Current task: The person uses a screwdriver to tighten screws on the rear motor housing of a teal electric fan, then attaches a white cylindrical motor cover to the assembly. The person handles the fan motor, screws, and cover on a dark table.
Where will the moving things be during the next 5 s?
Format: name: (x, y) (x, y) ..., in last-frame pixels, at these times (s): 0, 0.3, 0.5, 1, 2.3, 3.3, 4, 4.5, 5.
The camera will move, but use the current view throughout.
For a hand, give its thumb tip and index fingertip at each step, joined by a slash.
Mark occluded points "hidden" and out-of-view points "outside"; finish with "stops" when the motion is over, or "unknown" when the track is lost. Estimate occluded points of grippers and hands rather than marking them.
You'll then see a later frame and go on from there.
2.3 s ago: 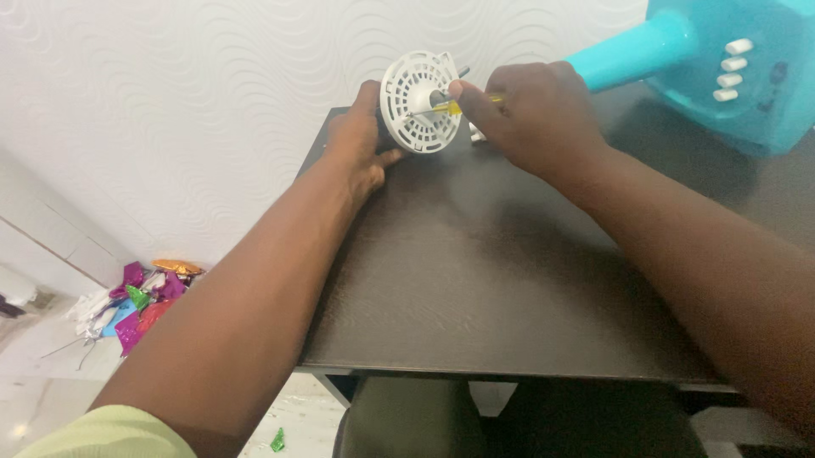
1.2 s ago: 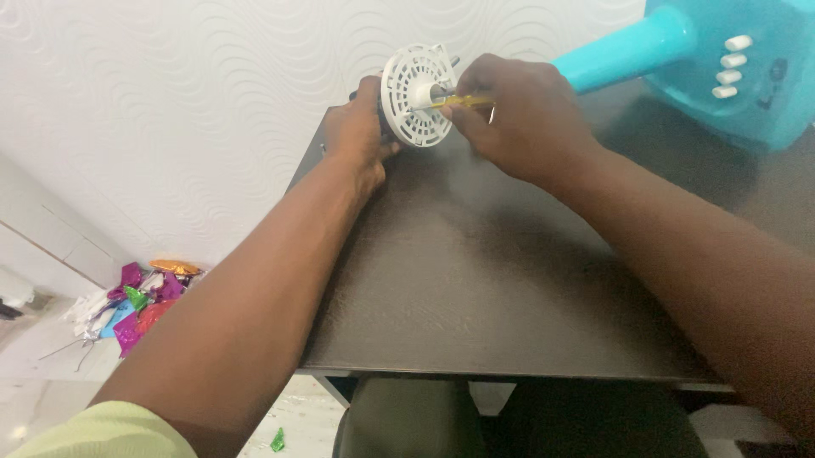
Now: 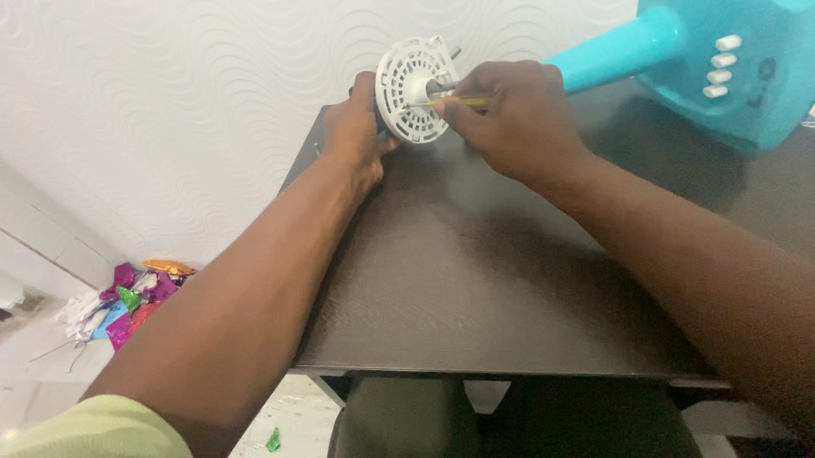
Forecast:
fan motor with white round vented plate: (411, 89) (416, 96) (414, 94) (412, 93) (413, 91) (395, 71) (326, 43) (342, 49) (370, 56)
yellow-handled screwdriver: (456, 103) (472, 100) (474, 99) (454, 103) (461, 110) (472, 56) (441, 154) (447, 159) (447, 159)
small silver screw: hidden hidden hidden hidden hidden hidden (346, 198) (346, 198) (374, 196)
left hand: (375, 72)/(396, 87) (380, 70)/(400, 90) (380, 71)/(400, 91) (374, 75)/(394, 89) (376, 75)/(398, 91) (344, 65)/(373, 78) (273, 41)/(315, 45) (283, 45)/(324, 47) (311, 49)/(348, 55)
right hand: (439, 106)/(458, 98) (442, 99)/(460, 116) (440, 96)/(458, 115) (447, 113)/(460, 96) (440, 108)/(462, 109) (480, 64)/(487, 101) (438, 170)/(468, 160) (391, 200)/(369, 174) (392, 210)/(383, 198)

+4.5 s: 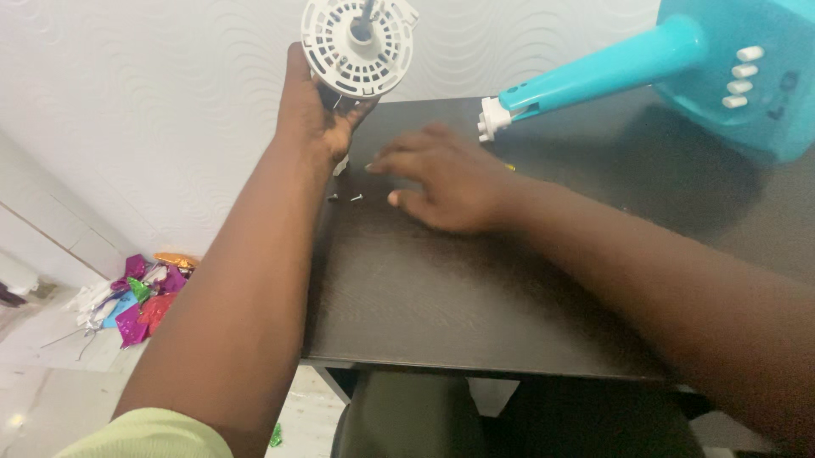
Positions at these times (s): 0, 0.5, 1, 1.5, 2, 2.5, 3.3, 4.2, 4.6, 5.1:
fan motor with white round vented plate: (357, 48) (384, 56) (390, 55) (404, 58) (430, 68) (432, 69) (406, 55) (401, 62) (406, 67) (412, 69)
yellow-handled screwdriver: (511, 167) (511, 167) (511, 167) (511, 167) (511, 167) (511, 167) (458, 161) (482, 89) stops
small silver screw: (357, 197) (384, 195) (410, 194) (436, 102) hidden hidden (427, 76) (428, 80) (431, 87) (437, 93)
left hand: (298, 42)/(338, 46) (326, 47)/(362, 54) (339, 45)/(370, 50) (358, 46)/(385, 54) (385, 52)/(411, 65) (388, 52)/(414, 66) (360, 49)/(386, 58) (358, 50)/(382, 63) (361, 50)/(387, 64) (367, 51)/(394, 66)
right hand: (402, 201)/(381, 174) (403, 211)/(393, 199) (418, 197)/(417, 193) (444, 105)/(454, 99) (460, 91)/(472, 88) (460, 95)/(474, 94) (452, 167)/(473, 156) (467, 96)/(487, 83) (466, 100)/(479, 83) (459, 96)/(489, 102)

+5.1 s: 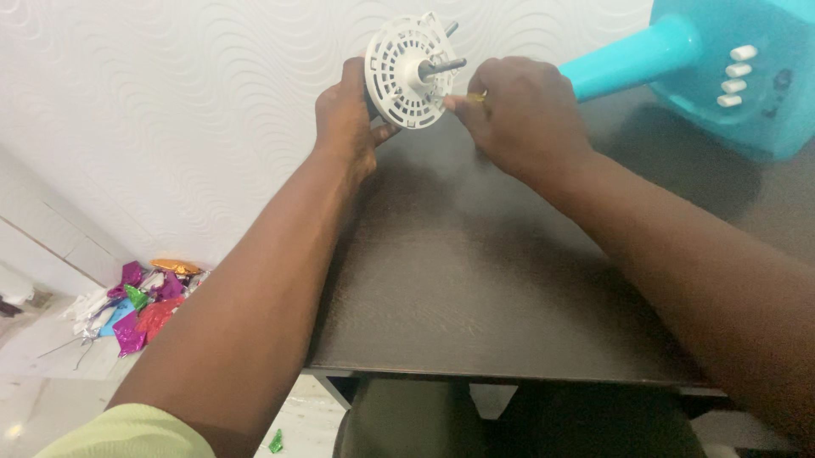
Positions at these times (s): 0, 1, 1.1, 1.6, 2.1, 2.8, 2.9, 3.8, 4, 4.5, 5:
fan motor with white round vented plate: (407, 74) (409, 72) (405, 69) (399, 55) (330, 42) (348, 49) (349, 50) (399, 74) (410, 83) (425, 100) (430, 114)
yellow-handled screwdriver: (474, 98) (464, 112) (479, 91) (474, 113) (402, 193) (336, 184) (337, 182) (478, 93) (490, 77) (501, 54) (483, 56)
small silver screw: hidden hidden hidden hidden (333, 200) hidden hidden (441, 108) (446, 86) hidden hidden
left hand: (363, 57)/(390, 70) (364, 61)/(389, 71) (361, 60)/(389, 72) (347, 51)/(376, 56) (272, 38)/(320, 38) (291, 42)/(328, 44) (291, 43)/(328, 44) (353, 59)/(378, 71) (366, 65)/(390, 78) (386, 74)/(404, 92) (397, 81)/(412, 100)
right hand: (454, 100)/(483, 105) (460, 102)/(473, 138) (446, 103)/(475, 135) (449, 117)/(468, 138) (382, 210)/(377, 183) (333, 210)/(331, 192) (335, 209)/(339, 199) (444, 109)/(450, 113) (452, 87)/(456, 93) (450, 70)/(453, 72) (443, 86)/(450, 85)

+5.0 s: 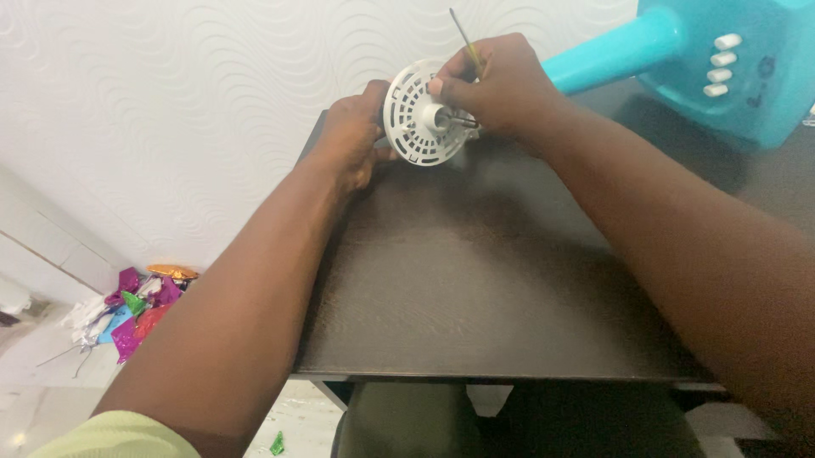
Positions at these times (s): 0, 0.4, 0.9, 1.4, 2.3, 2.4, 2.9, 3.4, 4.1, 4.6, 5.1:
fan motor with white round vented plate: (423, 116) (425, 119) (418, 109) (405, 107) stops
yellow-handled screwdriver: (474, 57) (471, 62) (480, 47) (460, 73) (444, 92) (441, 93) (437, 95) (438, 96) (438, 94) (442, 85) (444, 86)
left hand: (389, 84)/(405, 102) (392, 88)/(408, 105) (380, 83)/(399, 99) (366, 77)/(388, 92) (368, 84)/(391, 100) stops
right hand: (434, 87)/(442, 86) (432, 96)/(447, 95) (456, 50)/(466, 79) (444, 76)/(441, 69) (457, 90)/(457, 90) (456, 91)/(456, 93) (453, 91)/(451, 90) (453, 91)/(450, 92) (455, 86)/(460, 86) (454, 90)/(457, 80) (455, 90)/(457, 78)

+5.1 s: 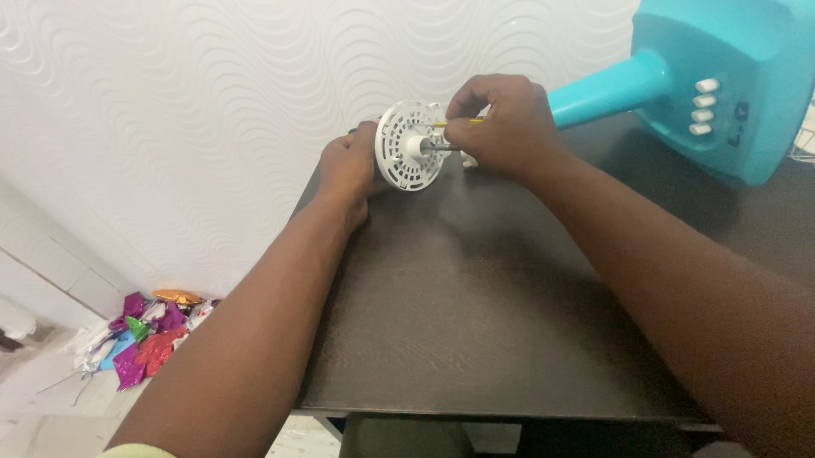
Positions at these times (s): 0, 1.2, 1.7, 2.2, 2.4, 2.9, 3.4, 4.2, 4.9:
right hand: (454, 128)/(456, 116) (438, 124)/(462, 122) (454, 116)/(461, 102) (457, 113)/(463, 92) (455, 102)/(470, 92) (453, 105)/(466, 100) (455, 127)/(468, 112) (457, 113)/(464, 105) (446, 116)/(478, 135)

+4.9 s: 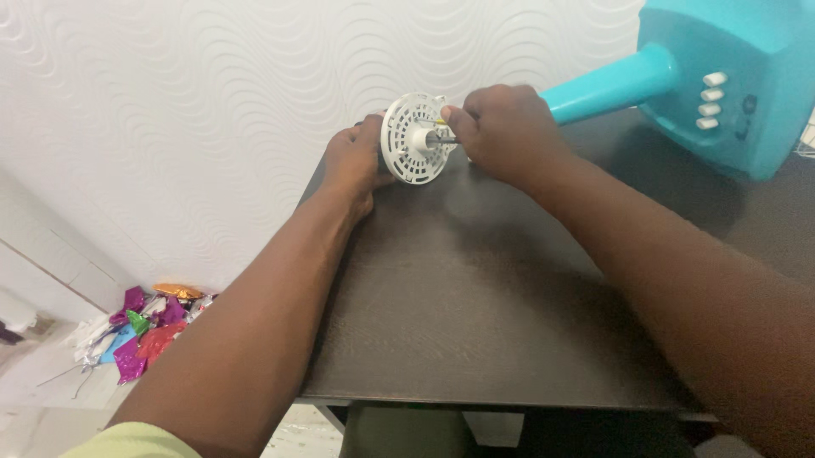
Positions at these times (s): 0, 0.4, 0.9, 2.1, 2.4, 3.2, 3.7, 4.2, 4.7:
fan motor with white round vented plate: (414, 137) (413, 139) (413, 140) (421, 146) (422, 144) (423, 143) (442, 151) stops
yellow-handled screwdriver: (439, 121) (439, 121) (436, 124) (535, 188) stops
left hand: (378, 113)/(399, 129) (379, 113)/(395, 130) (379, 114)/(393, 129) (384, 120)/(378, 141) (379, 117)/(371, 135) (369, 98)/(357, 120) (503, 27)/(468, 2) outside outside
right hand: (449, 112)/(480, 132) (453, 118)/(467, 115) (443, 122)/(457, 116) (499, 186)/(520, 181) (494, 178)/(517, 181) (511, 158)/(523, 172) (624, 94)/(621, 125) outside outside

